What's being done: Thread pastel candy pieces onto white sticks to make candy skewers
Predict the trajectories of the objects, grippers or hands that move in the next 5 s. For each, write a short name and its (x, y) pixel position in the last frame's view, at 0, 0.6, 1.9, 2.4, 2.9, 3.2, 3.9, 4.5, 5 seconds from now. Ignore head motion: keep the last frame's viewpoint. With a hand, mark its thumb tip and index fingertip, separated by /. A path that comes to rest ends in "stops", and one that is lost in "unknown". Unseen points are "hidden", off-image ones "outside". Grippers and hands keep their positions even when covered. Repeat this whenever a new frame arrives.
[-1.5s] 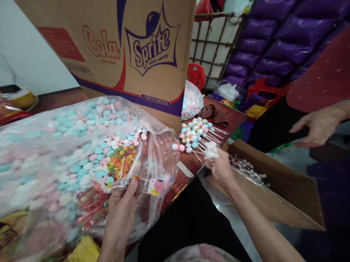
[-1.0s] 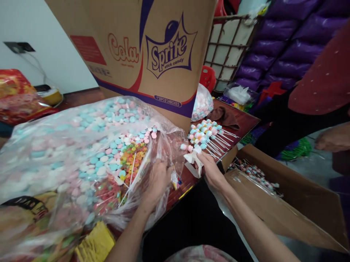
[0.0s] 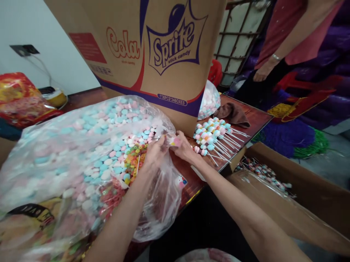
white tissue: (167, 148) (170, 154) (213, 188) (224, 190) (231, 191) (231, 186) (224, 173) (211, 169) (183, 144)
printed clear candy wrapper: (170, 141) (170, 140) hidden hidden (189, 188) (203, 184) (224, 183) (208, 172) (173, 157)
right hand: (174, 142)/(168, 135) (175, 142)/(172, 144) (227, 178)/(223, 179) unknown

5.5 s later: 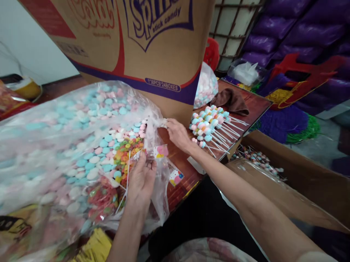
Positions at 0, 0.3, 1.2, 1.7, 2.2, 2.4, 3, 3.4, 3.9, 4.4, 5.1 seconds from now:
printed clear candy wrapper: (152, 154) (156, 153) (162, 150) (164, 153) (164, 155) (165, 155) (177, 152) (175, 151) (175, 157) (177, 156) (176, 160)
pastel candy skewer: (198, 143) (198, 143) (192, 150) (189, 160) (185, 162) (183, 164) (183, 162) (182, 159) (183, 162) (182, 162) (182, 166)
left hand: (144, 153)/(143, 152) (150, 150)/(148, 152) (157, 148)/(157, 149) (162, 148)/(162, 152) (161, 149)/(161, 150) (162, 149)/(166, 151) (179, 148)/(184, 156) (189, 152)/(190, 156) (175, 138)/(175, 145) (181, 143)/(182, 151) (177, 141)/(176, 149)
right hand: (170, 128)/(163, 128) (205, 149)/(203, 156) (211, 159)/(209, 164) (209, 166)/(206, 171) (203, 170)/(199, 177) (200, 172)/(199, 179) (191, 176)/(191, 180) (196, 168)/(192, 173) (199, 170)/(195, 176) (192, 169)/(192, 175) (192, 174)/(194, 181)

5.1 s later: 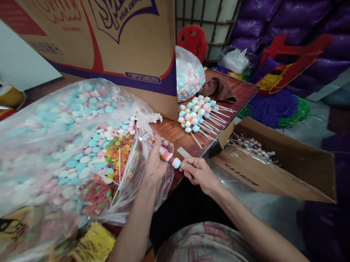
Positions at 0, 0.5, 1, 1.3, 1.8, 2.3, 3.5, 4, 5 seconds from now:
printed clear candy wrapper: (163, 152) (161, 149) (149, 145) (147, 145) (141, 151) (105, 172) outside (107, 175) (112, 171)
pastel candy skewer: (169, 157) (163, 151) (151, 147) (148, 147) (142, 152) (108, 174) outside (107, 177) (112, 173)
packet of gold twist ties: (96, 242) (96, 242) (96, 242) (96, 242) (96, 242) (96, 242) (82, 248) (130, 198) (126, 199)
left hand: (161, 134)/(162, 142) (166, 136)/(167, 143) (164, 142)/(166, 148) (158, 149)/(165, 152) (154, 157)/(166, 153) (122, 183)/(130, 185) outside (105, 197)/(114, 197) (108, 192)/(115, 187)
right hand: (178, 163)/(181, 170) (176, 161)/(178, 171) (170, 164)/(175, 176) (165, 165)/(167, 176) (157, 161)/(163, 170) (124, 189)/(137, 200) (94, 227)/(91, 235) (140, 181)/(140, 188) (127, 195)/(131, 198)

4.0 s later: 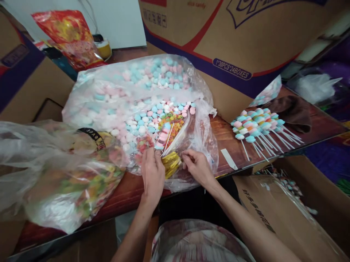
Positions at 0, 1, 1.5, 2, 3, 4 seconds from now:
printed clear candy wrapper: (163, 136) (165, 135) (158, 133) (156, 134) (157, 134) (130, 144)
pastel candy skewer: (162, 138) (164, 136) (157, 135) (155, 136) (156, 135) (129, 146)
packet of gold twist ties: (171, 164) (169, 163) (165, 162) (164, 163) (167, 163) (140, 170)
small bunch of gold twist ties: hidden hidden hidden hidden (173, 158) (180, 154)
left hand: (157, 152)/(161, 156) (158, 149)/(161, 149) (153, 149)/(157, 151) (152, 150)/(155, 154) (153, 149)/(157, 150) (127, 158)/(125, 153)
right hand: (183, 155)/(180, 160) (174, 159)/(177, 164) (174, 164)/(174, 165) (171, 162)/(169, 159) (180, 151)/(181, 156) (188, 141)/(184, 145)

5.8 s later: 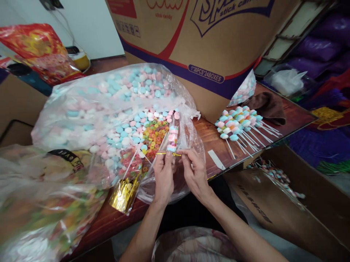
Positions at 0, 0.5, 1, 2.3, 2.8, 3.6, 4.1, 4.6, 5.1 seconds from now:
printed clear candy wrapper: (172, 138) (181, 140) (187, 143) (189, 140) (224, 148) hidden hidden hidden hidden
pastel candy skewer: (172, 139) (181, 142) (186, 144) (190, 142) (225, 149) hidden hidden hidden hidden
single gold twist tie: (169, 154) (174, 154) (179, 156) (194, 157) (235, 167) hidden hidden hidden hidden
printed clear candy wrapper: hidden hidden hidden hidden hidden hidden hidden (183, 151) (216, 137)
stack of printed candy wrappers: hidden hidden hidden hidden hidden (195, 163) (190, 158) (185, 154) (217, 141)
left hand: (172, 151)/(171, 159) (181, 152)/(174, 160) (184, 154)/(181, 155) (185, 144)/(193, 148) (244, 166)/(244, 169) (173, 155)/(176, 151) (190, 153)/(185, 143) (162, 146)/(159, 140) (186, 162)/(194, 153)
right hand: (183, 155)/(177, 153) (183, 155)/(184, 161) (187, 158)/(185, 160) (203, 155)/(199, 161) (241, 172)/(233, 173) (241, 162)/(236, 163) (192, 155)/(187, 150) (189, 158)/(191, 156) (222, 148)/(216, 151)

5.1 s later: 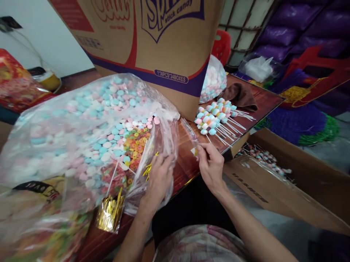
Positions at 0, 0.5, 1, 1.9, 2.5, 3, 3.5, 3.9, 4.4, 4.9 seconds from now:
printed clear candy wrapper: (191, 137) (162, 146) (166, 147) (174, 145) (174, 145) (171, 142) (165, 138) (165, 142) stops
stack of printed candy wrappers: (192, 140) (168, 150) (172, 154) (177, 158) stops
pastel candy skewer: hidden hidden hidden hidden hidden (211, 124) (196, 138) (193, 148) stops
left hand: (170, 166)/(176, 156) (164, 157)/(164, 154) (165, 150)/(163, 147) (171, 142)/(169, 145) (171, 138)/(168, 139) (162, 140)/(161, 141) (157, 139)/(157, 141) stops
right hand: (198, 147)/(194, 151) (175, 151)/(171, 146) (181, 146)/(178, 147) (181, 144)/(182, 151) (189, 140)/(193, 150) (219, 126)/(217, 128) (219, 145)/(212, 147) (216, 151)/(212, 155) (214, 153)/(210, 158) (217, 154)/(211, 157)

